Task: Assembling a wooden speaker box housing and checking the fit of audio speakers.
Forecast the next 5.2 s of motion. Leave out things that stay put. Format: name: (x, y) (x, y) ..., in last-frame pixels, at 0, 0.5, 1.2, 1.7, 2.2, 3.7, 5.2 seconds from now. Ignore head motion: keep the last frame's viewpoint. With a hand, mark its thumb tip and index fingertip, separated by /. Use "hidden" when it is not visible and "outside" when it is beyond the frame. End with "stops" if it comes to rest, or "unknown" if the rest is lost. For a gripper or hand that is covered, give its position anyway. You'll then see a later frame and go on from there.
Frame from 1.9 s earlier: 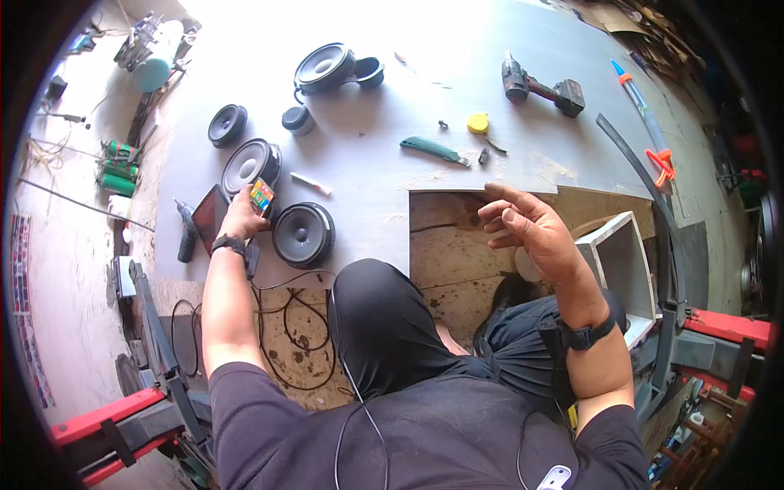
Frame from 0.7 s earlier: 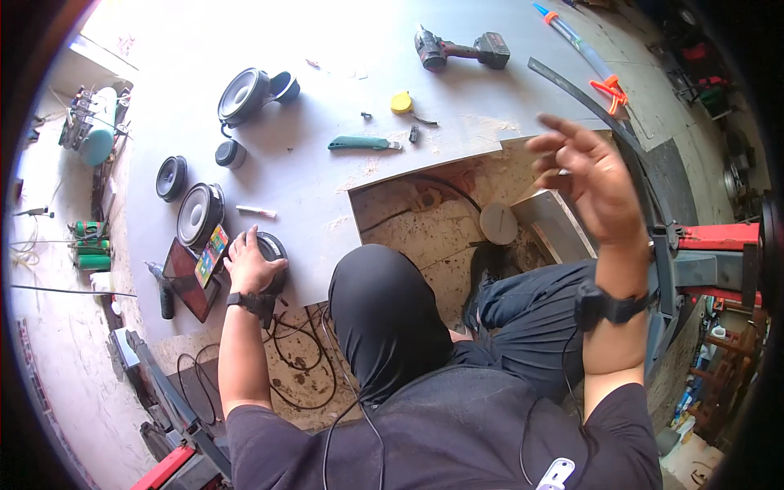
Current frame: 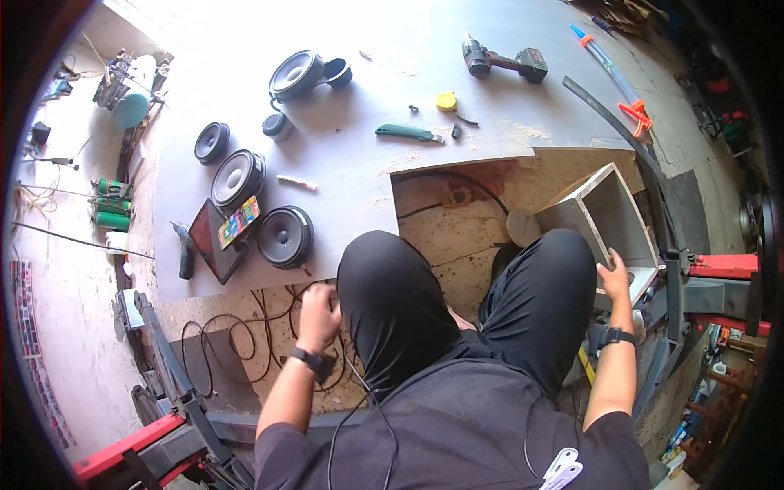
wooden speaker box: (603, 230) (600, 228) (583, 225) (597, 232) stops
left hand: (342, 302)/(334, 287) (416, 329)/(420, 320) (380, 324)/(382, 321) (371, 343)/(373, 337) (361, 332)/(361, 319) (307, 234)/(258, 220) (303, 236)/(258, 219)
right hand: (597, 266)/(609, 250) (599, 258)/(602, 245) (587, 280)/(588, 265) (580, 269)/(586, 248) (591, 281)/(597, 270) (610, 343)/(596, 327) (595, 337)/(585, 322)

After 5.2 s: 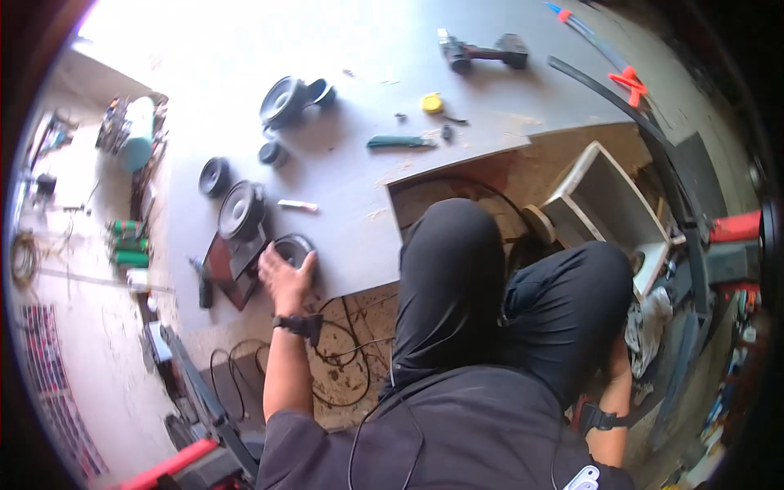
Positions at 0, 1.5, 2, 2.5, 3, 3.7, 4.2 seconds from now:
wooden speaker box: (605, 214) (605, 214) (611, 221) (601, 220) (596, 209) (589, 207) (590, 204)
left hand: (312, 256)/(268, 244) (465, 288)/(477, 269) (629, 402)/(715, 357) (650, 277)/(688, 239) (600, 270)/(626, 244) (580, 273)/(602, 246) (558, 190)/(557, 151)
right hand: (618, 326)/(607, 311) (643, 359)/(646, 345) (643, 286)/(649, 287) (636, 277)/(645, 270) (635, 261)/(647, 258) (634, 247)/(643, 252) (638, 245)/(642, 251)

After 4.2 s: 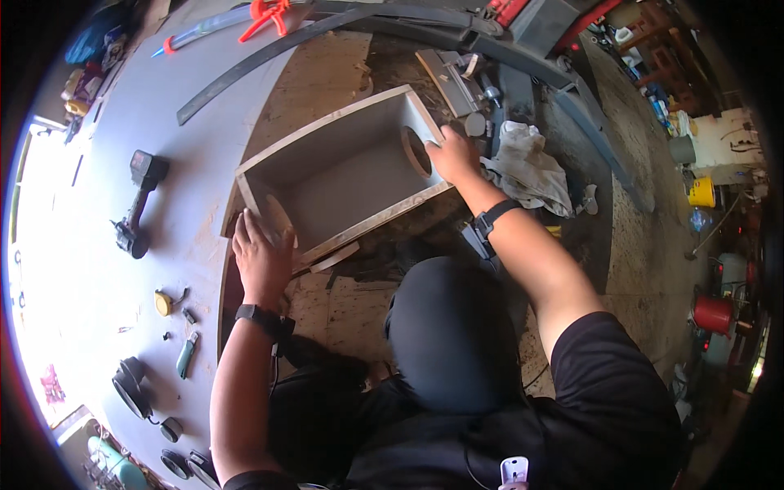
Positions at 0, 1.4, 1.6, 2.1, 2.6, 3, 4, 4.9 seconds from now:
round wooden cutout disc with sticker: (334, 257) (334, 257) (334, 257) (314, 261) (280, 241) (276, 244) (280, 242) (282, 238)
left hand: (292, 235)/(250, 209) (316, 220)/(315, 200) (382, 277)/(388, 268) (333, 280)/(334, 271) (254, 245)/(260, 241) (255, 241)/(263, 238) (272, 252)/(274, 251) (277, 251)/(269, 239)

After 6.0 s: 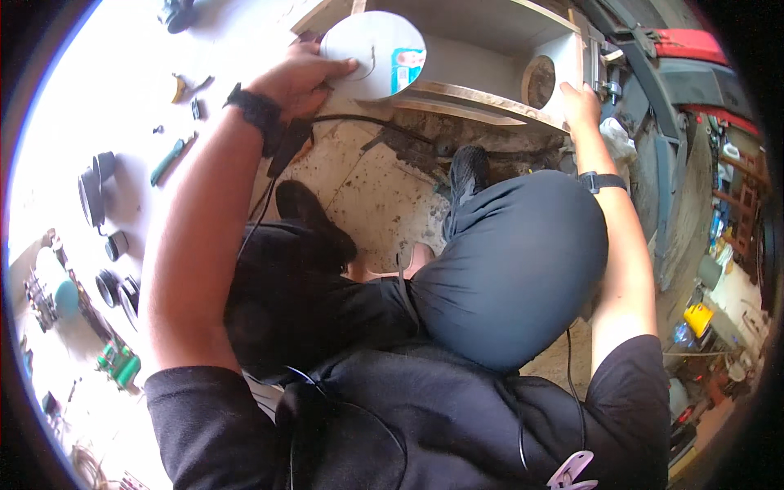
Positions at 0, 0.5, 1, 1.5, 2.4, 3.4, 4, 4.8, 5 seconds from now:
left hand: (358, 70)/(354, 67) (354, 70)/(342, 75) (358, 67)/(345, 74) (356, 63)/(339, 75) (351, 69)/(338, 74) (349, 67)/(336, 72) (351, 66)/(342, 72) (352, 65)/(338, 72) (350, 68)/(341, 80)

